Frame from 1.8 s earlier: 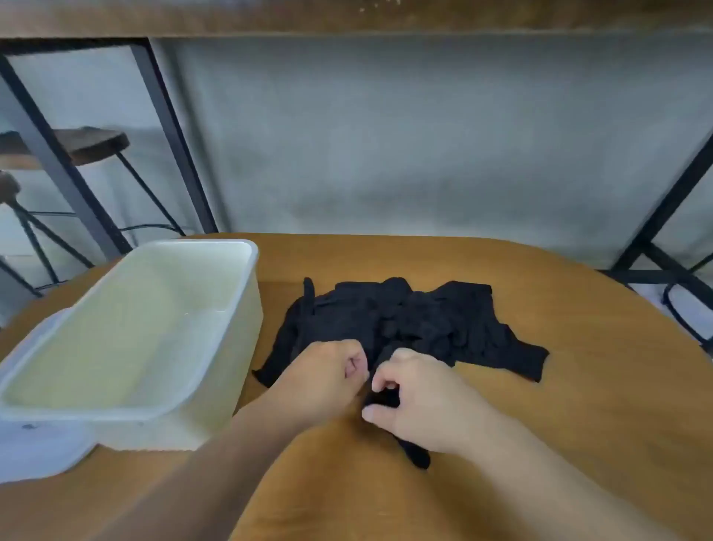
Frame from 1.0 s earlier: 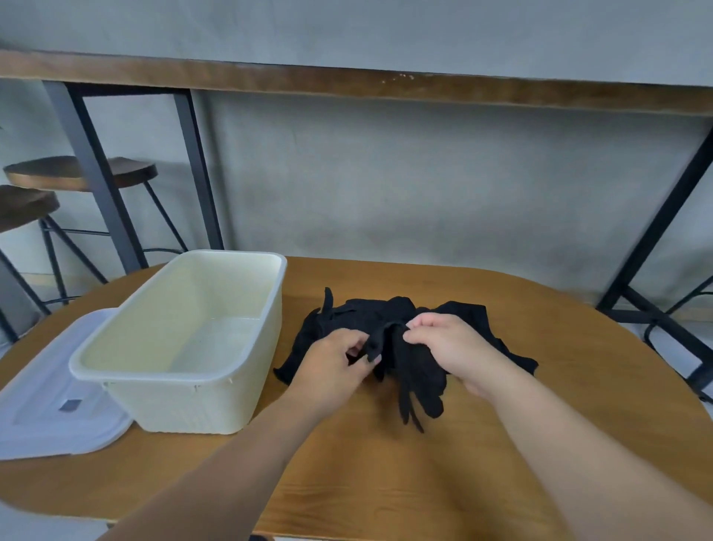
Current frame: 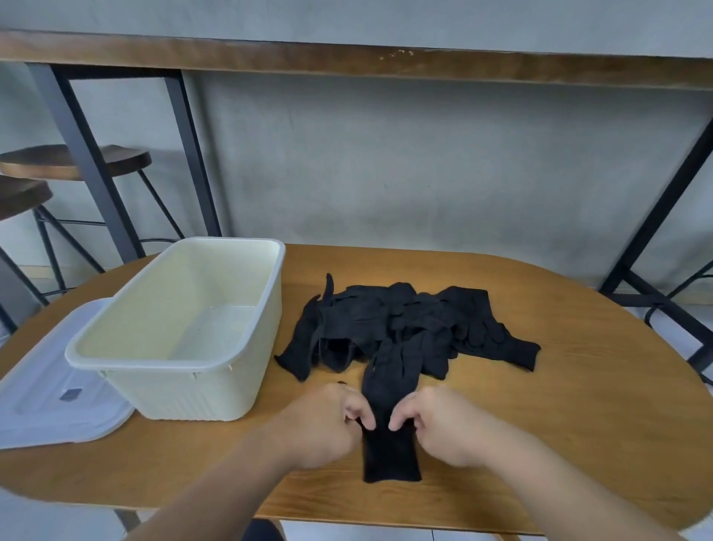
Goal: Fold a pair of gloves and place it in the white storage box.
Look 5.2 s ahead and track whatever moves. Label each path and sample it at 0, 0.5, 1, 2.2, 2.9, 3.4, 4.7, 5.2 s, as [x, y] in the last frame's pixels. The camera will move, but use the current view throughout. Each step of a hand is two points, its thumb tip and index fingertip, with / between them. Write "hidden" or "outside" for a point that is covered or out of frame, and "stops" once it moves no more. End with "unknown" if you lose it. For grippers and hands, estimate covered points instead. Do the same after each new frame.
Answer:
black knit glove: [389, 413] [386, 431] [387, 427] [389, 407] [387, 418] stops
black knit glove: [429, 335] [429, 335] [428, 332] [417, 321] [441, 286] [405, 306] [403, 347] [407, 324]
left hand: [355, 422]/[377, 430] [384, 417]/[370, 402] [362, 360]/[355, 337] [391, 383]/[381, 353] [431, 318]/[394, 286] [378, 290]/[396, 283] [396, 316]/[393, 317] [373, 327]/[374, 322]
right hand: [424, 420]/[384, 428] [386, 422]/[381, 410] [424, 355]/[415, 339] [402, 343]/[426, 326] [462, 249]/[454, 259] [430, 272]/[427, 289] [421, 315]/[416, 308] [423, 277]/[416, 271]

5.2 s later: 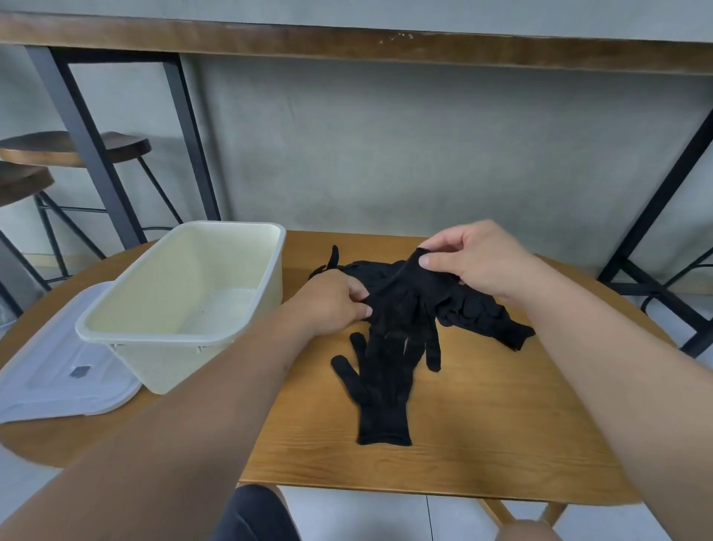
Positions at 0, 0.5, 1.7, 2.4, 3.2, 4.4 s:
black knit glove: [403, 301] [379, 372] [382, 385] stops
left hand: [371, 306]/[373, 302] [328, 357]/[345, 353] [324, 353]/[330, 355] [349, 329]/[346, 331] [387, 340]/[386, 324] [393, 457]/[384, 427]
right hand: [419, 257]/[413, 250] [368, 416]/[358, 401] [374, 432]/[374, 443] [377, 431]/[379, 440] [379, 426]/[378, 433] [402, 435]/[384, 424]

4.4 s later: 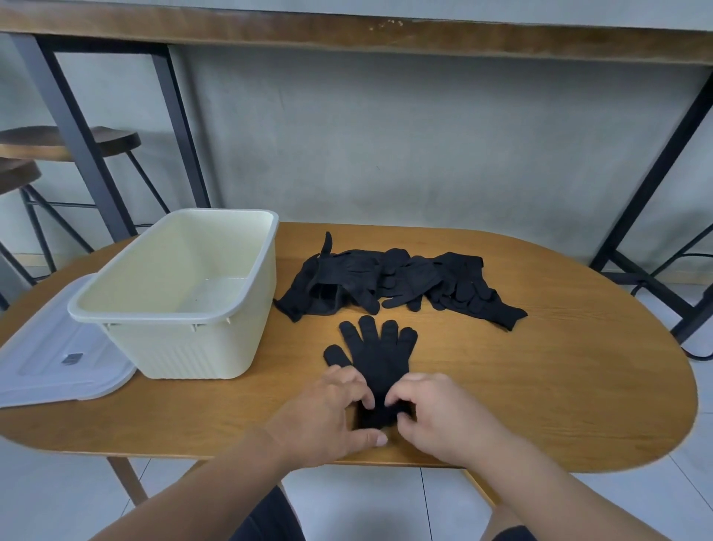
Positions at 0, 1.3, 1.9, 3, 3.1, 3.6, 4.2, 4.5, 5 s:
black knit glove: [379, 374] [372, 380] [370, 373] [370, 368] [369, 364] [366, 360] [363, 339] [243, 185] [214, 264]
black knit glove: [379, 363] [375, 360] [372, 366] [372, 366] [371, 362] [367, 360] [368, 339] [252, 186] [218, 266]
left hand: [388, 430]/[378, 403] [374, 369]/[377, 359] [368, 365]/[370, 354] [363, 354]/[363, 351] [360, 344]/[361, 347] [362, 347]/[362, 355] [351, 340]/[350, 330] [239, 187]/[253, 180] [206, 263]/[202, 265]
right hand: [396, 409]/[378, 401] [376, 374]/[371, 376] [382, 367]/[378, 368] [378, 359]/[370, 362] [377, 349]/[372, 353] [375, 343]/[362, 340] [367, 342]/[354, 337] [271, 204]/[262, 198] [227, 257]/[229, 256]

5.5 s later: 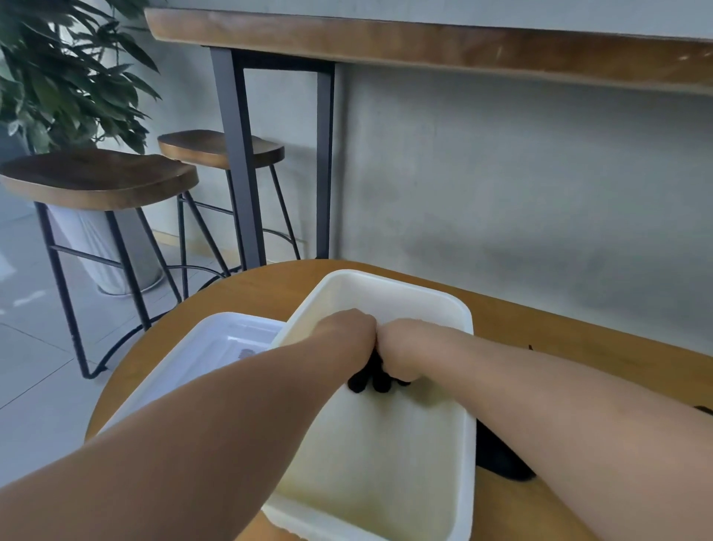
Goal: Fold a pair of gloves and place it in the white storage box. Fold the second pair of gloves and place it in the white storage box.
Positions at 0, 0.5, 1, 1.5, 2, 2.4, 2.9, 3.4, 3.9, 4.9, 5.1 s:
black knit glove: [540, 412] [540, 412] [540, 412] [540, 412] [582, 468] [626, 427] [690, 471] outside outside outside outside
black knit glove: [464, 413] [464, 413] [464, 413] [464, 413] [464, 413] [464, 413] [464, 413] [464, 413] [464, 413] [499, 456] [492, 461]
left hand: [358, 354]/[358, 355] [347, 352]/[346, 355] [588, 318]/[579, 332] [473, 476]/[473, 464] [637, 419]/[649, 426] [703, 334]/[700, 338] [690, 410]/[701, 413] outside outside outside/[566, 528] outside/[524, 519]
right hand: [393, 369]/[387, 376] [402, 356]/[401, 370] [578, 311]/[609, 358] [625, 474]/[637, 511] [634, 452]/[615, 419] outside outside outside outside outside outside

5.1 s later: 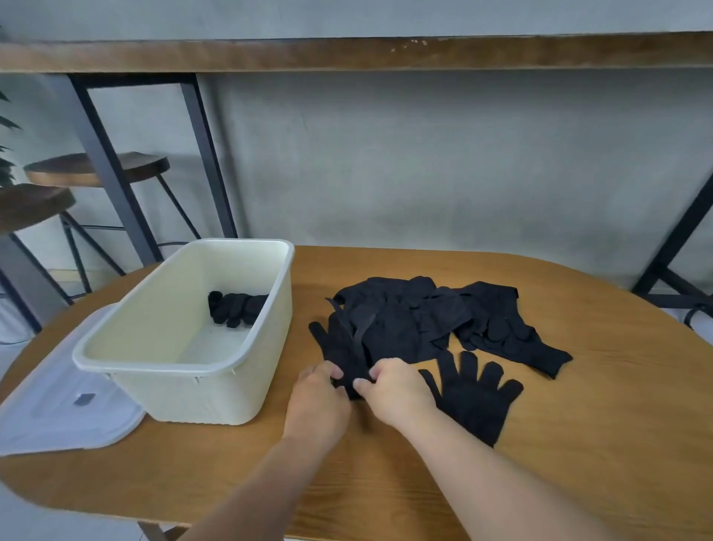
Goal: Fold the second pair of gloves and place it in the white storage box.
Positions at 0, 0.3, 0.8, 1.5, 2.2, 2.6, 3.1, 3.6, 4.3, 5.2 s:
black knit glove: [348, 355] [361, 352] [435, 319] [514, 305] [527, 315] [470, 395] [471, 412] [484, 398] [485, 409] [476, 421]
left hand: [338, 385]/[341, 368] [335, 350]/[339, 367] [393, 334]/[394, 317] [469, 271]/[480, 311] [445, 382]/[446, 384] [442, 418]/[439, 413] [434, 419]/[430, 409] [460, 406]/[458, 401] [475, 440]/[481, 429] [429, 375]/[408, 366]
right hand: [358, 377]/[370, 391] [376, 346]/[373, 358] [488, 339]/[483, 323] [505, 285]/[479, 271] [522, 277]/[512, 274] [462, 427]/[444, 418] [463, 459]/[440, 445] [480, 425]/[465, 417] [497, 442]/[476, 427] [479, 450]/[485, 455]

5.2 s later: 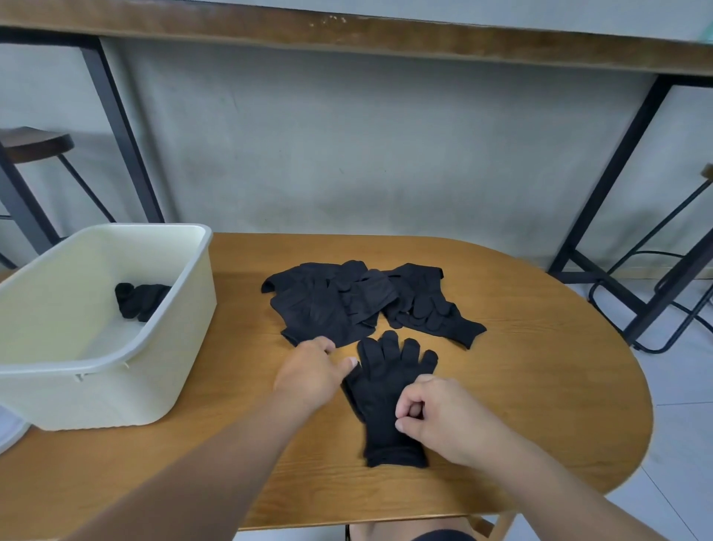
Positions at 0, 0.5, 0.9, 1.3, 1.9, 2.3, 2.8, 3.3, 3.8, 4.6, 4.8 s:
black knit glove: [388, 393] [386, 391] [381, 386] [383, 388] [395, 394] [403, 393] [401, 398] [400, 399] [401, 394] [400, 399] [396, 412]
left hand: [352, 355]/[334, 348] [355, 361]/[346, 367] [352, 358]/[346, 360] [343, 362]/[333, 355] [402, 368]/[399, 346] [406, 414]/[404, 388] [406, 452]/[403, 390] [404, 453]/[401, 391] [405, 452]/[401, 390] [405, 453]/[400, 388] [405, 468]/[397, 399]
right hand: [395, 421]/[401, 424] [395, 415]/[397, 422] [402, 417]/[377, 410] [400, 421]/[370, 410] [392, 416]/[370, 414] [410, 336]/[419, 333] [417, 328]/[415, 328] [386, 337]/[388, 340] [381, 333]/[385, 335] [417, 331]/[413, 332] [402, 366]/[398, 371]

